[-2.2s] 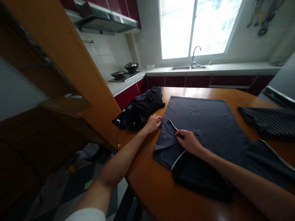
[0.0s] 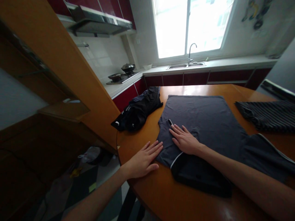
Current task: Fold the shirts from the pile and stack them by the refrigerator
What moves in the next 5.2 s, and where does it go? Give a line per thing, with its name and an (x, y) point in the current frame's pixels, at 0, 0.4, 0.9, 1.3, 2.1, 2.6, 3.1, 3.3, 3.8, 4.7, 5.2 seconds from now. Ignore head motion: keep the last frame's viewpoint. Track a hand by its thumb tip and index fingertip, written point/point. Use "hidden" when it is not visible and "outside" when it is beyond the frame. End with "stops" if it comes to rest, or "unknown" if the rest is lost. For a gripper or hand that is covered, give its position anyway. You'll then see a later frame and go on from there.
left hand: (158, 166)/(164, 147) (160, 175)/(168, 154) (162, 166)/(166, 164) (165, 166)/(167, 167) (164, 166)/(165, 169) (187, 132)/(187, 123) (189, 133)/(190, 127) (173, 121)/(175, 120) (157, 123)/(158, 123) (159, 119)/(158, 121) (164, 116)/(164, 116)
right hand: (173, 138)/(168, 129) (173, 139)/(169, 130) (173, 139)/(169, 130) (189, 125)/(182, 122) (235, 190)/(240, 199) (202, 148)/(200, 150) (205, 144)/(200, 145) (207, 144)/(202, 145) (204, 145)/(201, 148) stops

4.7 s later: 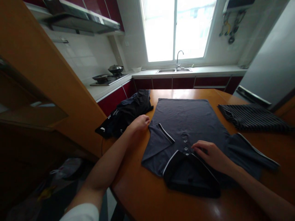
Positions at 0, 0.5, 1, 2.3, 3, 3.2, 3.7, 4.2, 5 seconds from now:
left hand: (150, 123)/(149, 126) (155, 120)/(155, 121) (172, 133)/(168, 122) (174, 136)/(176, 128) (175, 136)/(176, 128) unknown
right hand: (195, 149)/(192, 151) (195, 148)/(192, 151) (196, 147)/(193, 150) (242, 145)/(247, 142) (239, 140)/(237, 136) (228, 133)/(225, 127) (237, 123)/(233, 123) (222, 128)/(221, 130) (222, 130)/(222, 131)

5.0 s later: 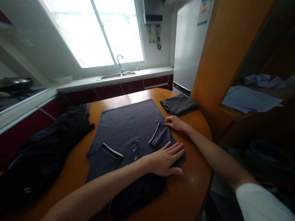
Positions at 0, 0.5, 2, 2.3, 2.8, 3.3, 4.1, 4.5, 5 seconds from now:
gray polo shirt with black collar: (132, 139) (134, 138) (132, 141) (133, 141) (133, 140) (135, 139) (140, 140) (137, 140) (136, 140)
left hand: (184, 177)/(187, 151) (159, 138)/(163, 136) (121, 152)/(126, 151) (120, 151)/(124, 150) (118, 150)/(122, 148) (113, 149)/(117, 147) (86, 142)/(91, 140) (96, 143)/(100, 141) (100, 144)/(102, 142)
right hand: (165, 125)/(166, 125) (168, 119)/(167, 121) (158, 128)/(160, 129) (152, 142)/(155, 142) (152, 133)/(154, 125) (161, 122)/(162, 116) (171, 125)/(173, 125) (171, 120)/(171, 121) (169, 126)/(170, 127)

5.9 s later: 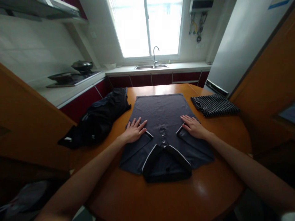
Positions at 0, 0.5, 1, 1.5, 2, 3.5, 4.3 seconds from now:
left hand: (145, 129)/(146, 121) (145, 129)/(146, 121) (146, 129)/(146, 122) (148, 129)/(148, 120) (149, 130)/(150, 122) (154, 134)/(157, 126) (148, 129)/(149, 122)
right hand: (182, 125)/(179, 118) (182, 125)/(178, 117) (176, 135)/(171, 126) (177, 133)/(172, 123) (177, 132)/(172, 124) (176, 135)/(172, 126) (185, 122)/(185, 114)

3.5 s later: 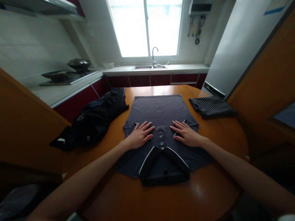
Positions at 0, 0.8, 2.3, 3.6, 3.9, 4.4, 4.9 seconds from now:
gray polo shirt with black collar: (160, 128) (161, 128) (161, 128) (161, 129) (161, 128) (160, 120) (160, 123)
left hand: (153, 135)/(155, 127) (146, 130)/(148, 123) (125, 176)/(135, 161) (141, 174)/(152, 167) (145, 155)/(145, 158) (147, 131)/(141, 132) (146, 132)/(145, 131)
right hand: (174, 137)/(170, 127) (183, 123)/(183, 115) (207, 161)/(196, 150) (189, 169)/(178, 166) (183, 150)/(177, 149) (174, 128)/(171, 126) (174, 128)/(172, 122)

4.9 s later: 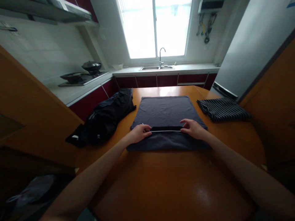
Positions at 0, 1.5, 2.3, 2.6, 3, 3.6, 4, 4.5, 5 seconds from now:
gray polo shirt with black collar: (166, 125) (167, 124) (168, 130) stops
left hand: (152, 133)/(152, 132) (154, 132)/(153, 131) (151, 185)/(165, 165) (153, 183)/(164, 165) (153, 158)/(153, 160) (164, 165)/(169, 149) (165, 175)/(171, 153) (156, 181)/(163, 158) (157, 159)/(160, 150)
right hand: (181, 130)/(179, 124) (180, 131)/(180, 128) (202, 189)/(182, 171) (195, 180)/(181, 168) (187, 154)/(182, 153) (184, 151)/(178, 144) (179, 172)/(172, 151) (184, 174)/(179, 153) (187, 157)/(184, 149)

